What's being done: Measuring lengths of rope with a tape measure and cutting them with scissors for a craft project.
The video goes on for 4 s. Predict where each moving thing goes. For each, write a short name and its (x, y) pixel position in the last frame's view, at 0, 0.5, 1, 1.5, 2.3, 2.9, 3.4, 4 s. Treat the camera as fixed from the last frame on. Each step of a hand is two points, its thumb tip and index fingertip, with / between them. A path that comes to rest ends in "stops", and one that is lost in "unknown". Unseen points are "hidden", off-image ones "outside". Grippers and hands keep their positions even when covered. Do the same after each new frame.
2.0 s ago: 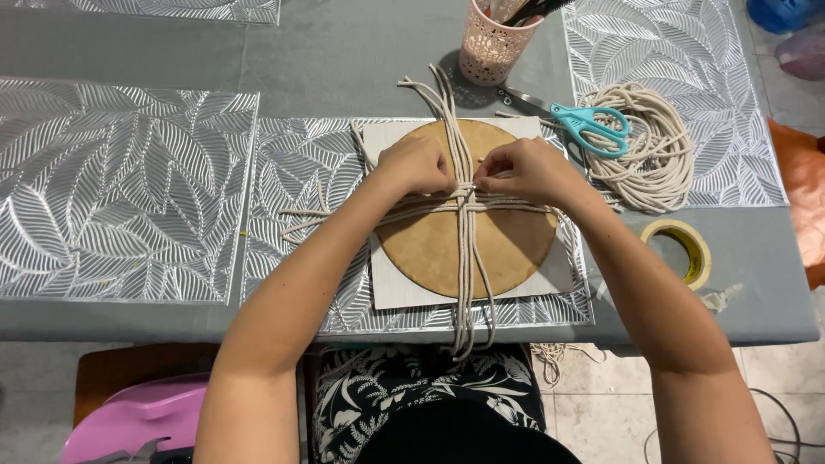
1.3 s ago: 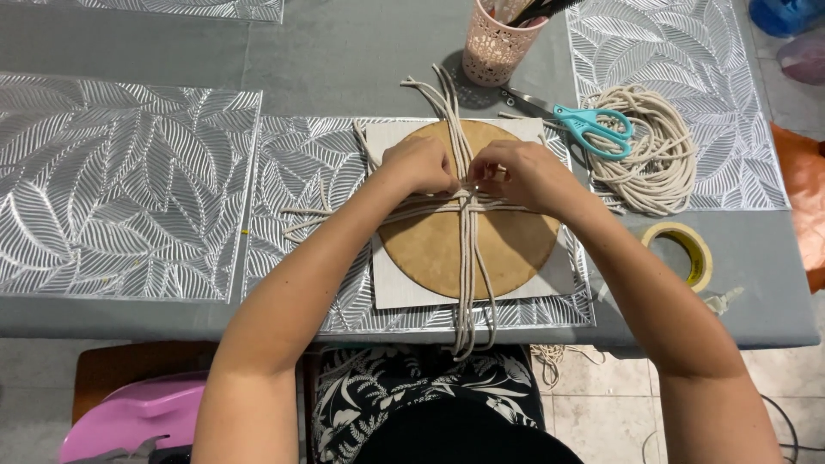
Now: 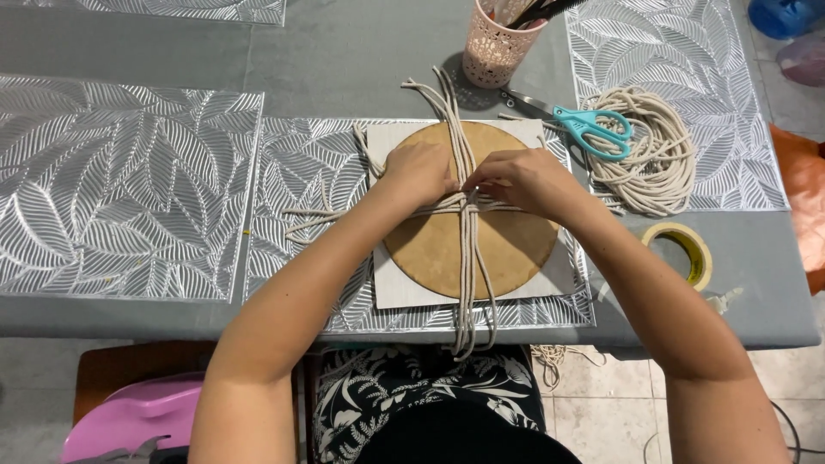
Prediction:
left hand: (454, 182)/(445, 186) (331, 191)/(324, 190) (469, 185)/(469, 178) (467, 193)/(465, 186) (470, 192)/(463, 190) (470, 189)/(460, 189) (463, 191)/(462, 186) (462, 192)/(462, 188)
right hand: (478, 189)/(471, 187) (479, 193)/(469, 190) (482, 194)/(473, 186) (480, 194)/(483, 173) (581, 145)/(567, 146) (495, 109)/(490, 112) (453, 154)/(467, 146) (463, 160)/(475, 149)

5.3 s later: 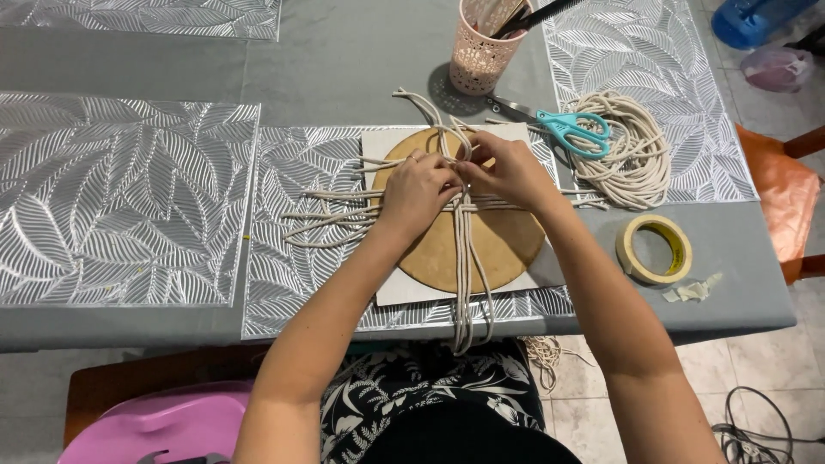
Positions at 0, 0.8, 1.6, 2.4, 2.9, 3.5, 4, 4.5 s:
right hand: (459, 170)/(460, 155) (467, 170)/(462, 155) (511, 175)/(500, 162) (453, 165)/(457, 158) (461, 151)/(470, 147) (467, 150)/(467, 141) (446, 140)/(455, 130) (478, 136)/(475, 114)

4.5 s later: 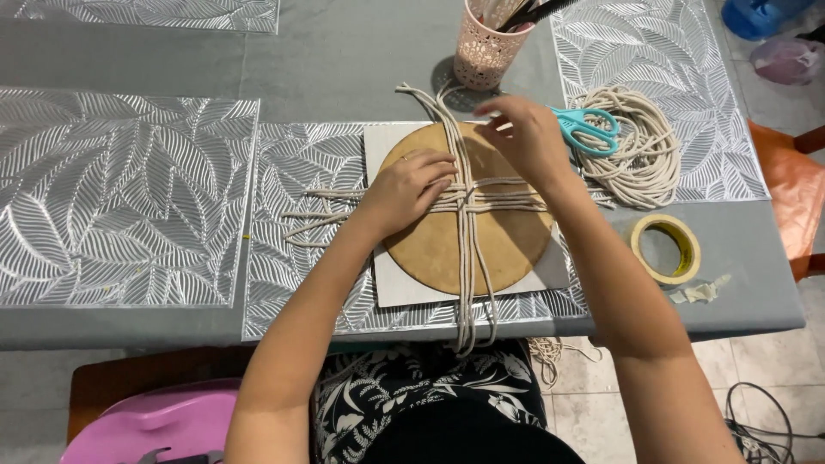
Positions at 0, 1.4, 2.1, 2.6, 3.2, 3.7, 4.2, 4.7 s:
left hand: (449, 182)/(459, 172) (459, 207)/(459, 199) (451, 205)/(453, 184) (456, 207)/(460, 195) (459, 206)/(461, 198) (468, 213)/(461, 197) (469, 213)/(460, 190) (415, 235)/(414, 212)
right hand: (482, 132)/(479, 110) (475, 208)/(474, 202) (481, 204)/(482, 184) (479, 207)/(479, 199) (473, 206)/(475, 200) (473, 206)/(474, 197) (476, 203)/(478, 199) (574, 137)/(568, 110)

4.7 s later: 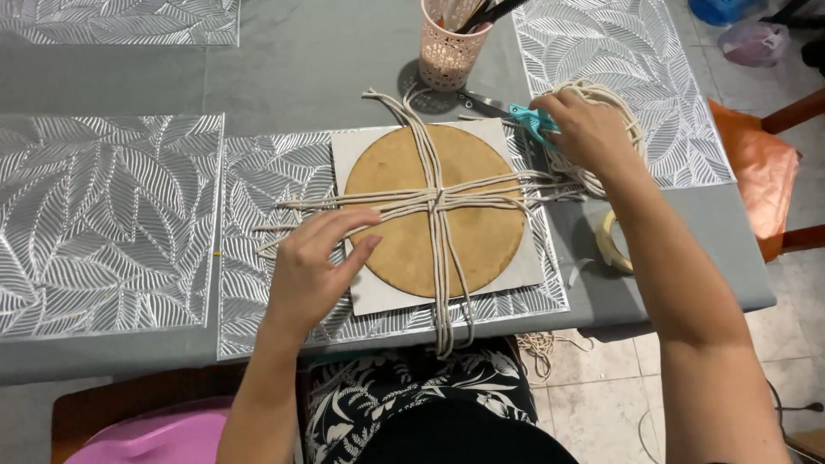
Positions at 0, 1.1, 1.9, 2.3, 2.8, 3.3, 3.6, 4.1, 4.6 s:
turquoise-handled scissors: (525, 117) (520, 89) (498, 85) stops
green tape measure: hidden hidden (524, 237) (483, 93) (516, 140) (439, 93) (451, 98) (452, 102) (444, 88)
length of cream rope: hidden hidden (532, 73) (634, 70) (452, 89) (453, 90) (406, 99) (410, 89) (396, 76)
left hand: (380, 242)/(378, 219) (363, 371)/(360, 358) (516, 52)/(498, 69) (291, 78)/(304, 115) (444, 89)/(444, 90) (395, 91)/(402, 84) (409, 104)/(418, 85) (407, 92)/(423, 90) (323, 71)/(337, 68)
right hand: (541, 132)/(533, 106) (518, 92)/(512, 87) (548, 79)/(544, 112) (642, 75)/(633, 107) (462, 103)/(451, 123) (465, 97)/(445, 82) (417, 96)/(417, 93) (411, 93)/(422, 78) (466, 87)/(470, 106)

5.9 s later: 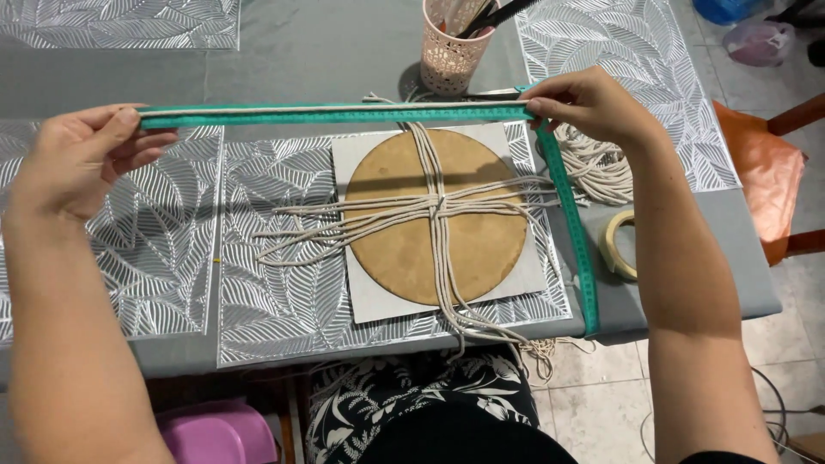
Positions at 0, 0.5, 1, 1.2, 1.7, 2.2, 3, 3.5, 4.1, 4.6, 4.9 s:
turquoise-handled scissors: (503, 95) (503, 95) (503, 95) (503, 95) (503, 95) (503, 95) (503, 95) (537, 82) (622, 78) (486, 183) (482, 181)
green tape measure: (400, 115) (385, 121) (386, 125) (385, 126) (387, 130) (437, 426) (386, 373) stops
length of cream rope: (335, 107) (308, 116) (306, 124) (303, 123) (297, 128) (527, 232) (498, 214) (494, 216) (498, 235) (506, 253) (506, 252)
left hand: (137, 115)/(151, 112) (90, 124)/(108, 122) (83, 135)/(99, 139) (81, 136)/(97, 140) (60, 138)/(80, 139) (143, 393)/(141, 395) (506, 95)/(496, 89) (469, 101)/(473, 109) (455, 114)/(459, 128) (459, 136)/(465, 140) (462, 139)/(468, 144)
right hand: (532, 110)/(520, 108) (522, 116)/(513, 112) (520, 122)/(514, 109) (521, 118)/(508, 109) (520, 119)/(514, 112) (562, 91)/(574, 75) (508, 99)/(531, 77) (559, 78)/(538, 72) (608, 106)/(619, 107) (479, 182)/(473, 218) (477, 174)/(480, 208)

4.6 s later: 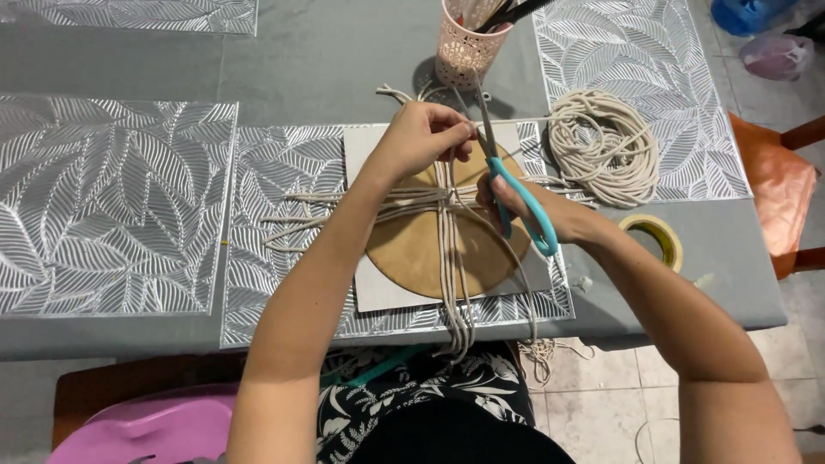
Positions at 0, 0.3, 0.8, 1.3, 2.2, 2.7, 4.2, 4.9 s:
turquoise-handled scissors: (500, 174) (497, 171) (498, 173) (499, 159) (505, 104) stops
length of cream rope: (512, 251) (511, 251) (512, 252) (509, 250) (461, 231) (479, 213) (397, 44) (304, 183)
left hand: (471, 132)/(477, 137) (474, 135)/(479, 141) (475, 138)/(480, 144) (468, 134)/(472, 138) (470, 121)/(477, 118) (502, 92)/(503, 78) outside (443, 86)/(453, 70)
right hand: (488, 179)/(480, 215) (487, 171)/(488, 205) (487, 181)/(498, 215) (493, 176)/(507, 191) (486, 144)/(484, 132) (499, 110)/(496, 109) (569, 100)/(559, 110) (439, 114)/(444, 101)

